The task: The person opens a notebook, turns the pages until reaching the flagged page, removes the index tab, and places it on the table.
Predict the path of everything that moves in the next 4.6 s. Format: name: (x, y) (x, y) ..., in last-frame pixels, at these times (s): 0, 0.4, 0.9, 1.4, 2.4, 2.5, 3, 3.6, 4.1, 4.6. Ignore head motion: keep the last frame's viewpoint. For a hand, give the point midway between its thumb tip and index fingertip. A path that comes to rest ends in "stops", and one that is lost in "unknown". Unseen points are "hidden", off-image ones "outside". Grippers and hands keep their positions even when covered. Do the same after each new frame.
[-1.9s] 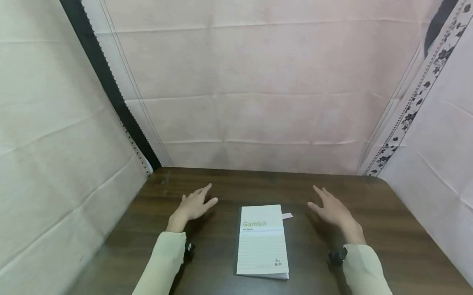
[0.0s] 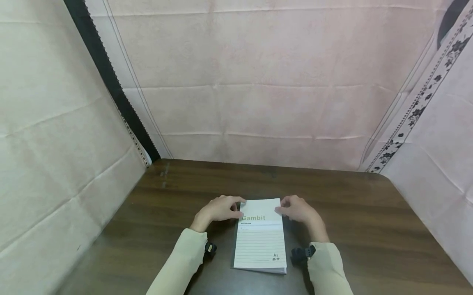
white Gambit notebook: (260, 234) (259, 233) (257, 235) (257, 236) (237, 232) (236, 232) stops
left hand: (243, 209) (246, 213) (256, 199) (244, 194) (203, 208) (200, 211) (200, 219) (222, 228) (234, 222) (253, 231)
right hand: (276, 209) (275, 203) (263, 198) (256, 202) (283, 208) (285, 209) (283, 217) (276, 216) stops

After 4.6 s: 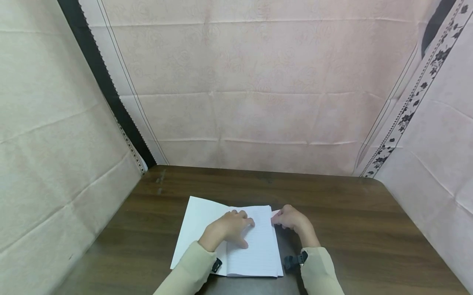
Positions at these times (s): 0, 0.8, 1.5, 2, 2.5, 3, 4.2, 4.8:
left hand: (249, 236) (267, 258) (269, 265) (266, 263) (270, 262) (262, 254) (224, 224) (197, 221)

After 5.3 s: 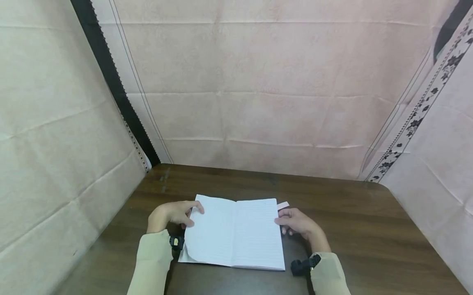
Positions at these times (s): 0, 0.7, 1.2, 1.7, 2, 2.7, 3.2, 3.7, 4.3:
left hand: (196, 220) (201, 226) (217, 233) (245, 230) (256, 232) (273, 254) (270, 234) (258, 224) (231, 224)

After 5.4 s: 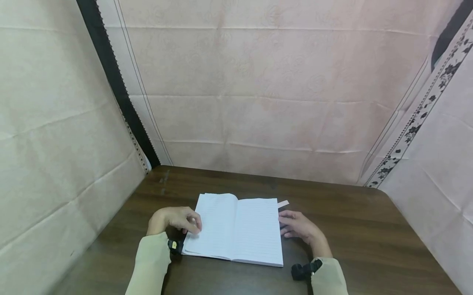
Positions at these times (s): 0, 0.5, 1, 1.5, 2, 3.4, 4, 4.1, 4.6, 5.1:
left hand: (198, 232) (211, 228) (232, 235) (249, 243) (264, 253) (256, 228) (238, 223) (233, 222) (210, 222) (197, 228)

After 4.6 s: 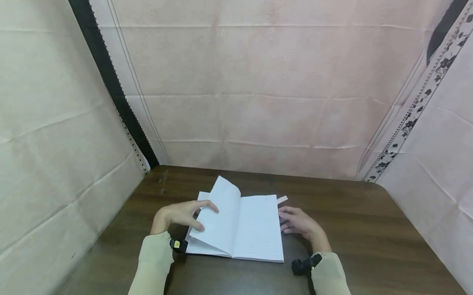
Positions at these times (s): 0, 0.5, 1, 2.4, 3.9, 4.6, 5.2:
left hand: (209, 221) (197, 227) (201, 226) (265, 252) (275, 238) (254, 224) (229, 219)

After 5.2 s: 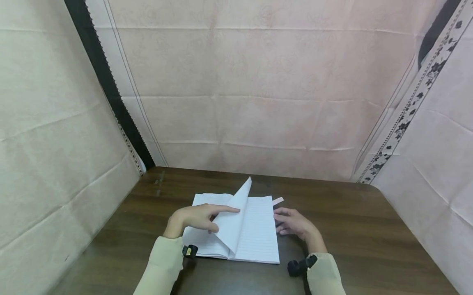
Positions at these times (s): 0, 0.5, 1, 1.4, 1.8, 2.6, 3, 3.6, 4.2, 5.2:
left hand: (226, 220) (204, 218) (193, 230) (191, 237) (203, 231) (252, 232) (271, 235) (270, 236) (266, 230) (263, 216)

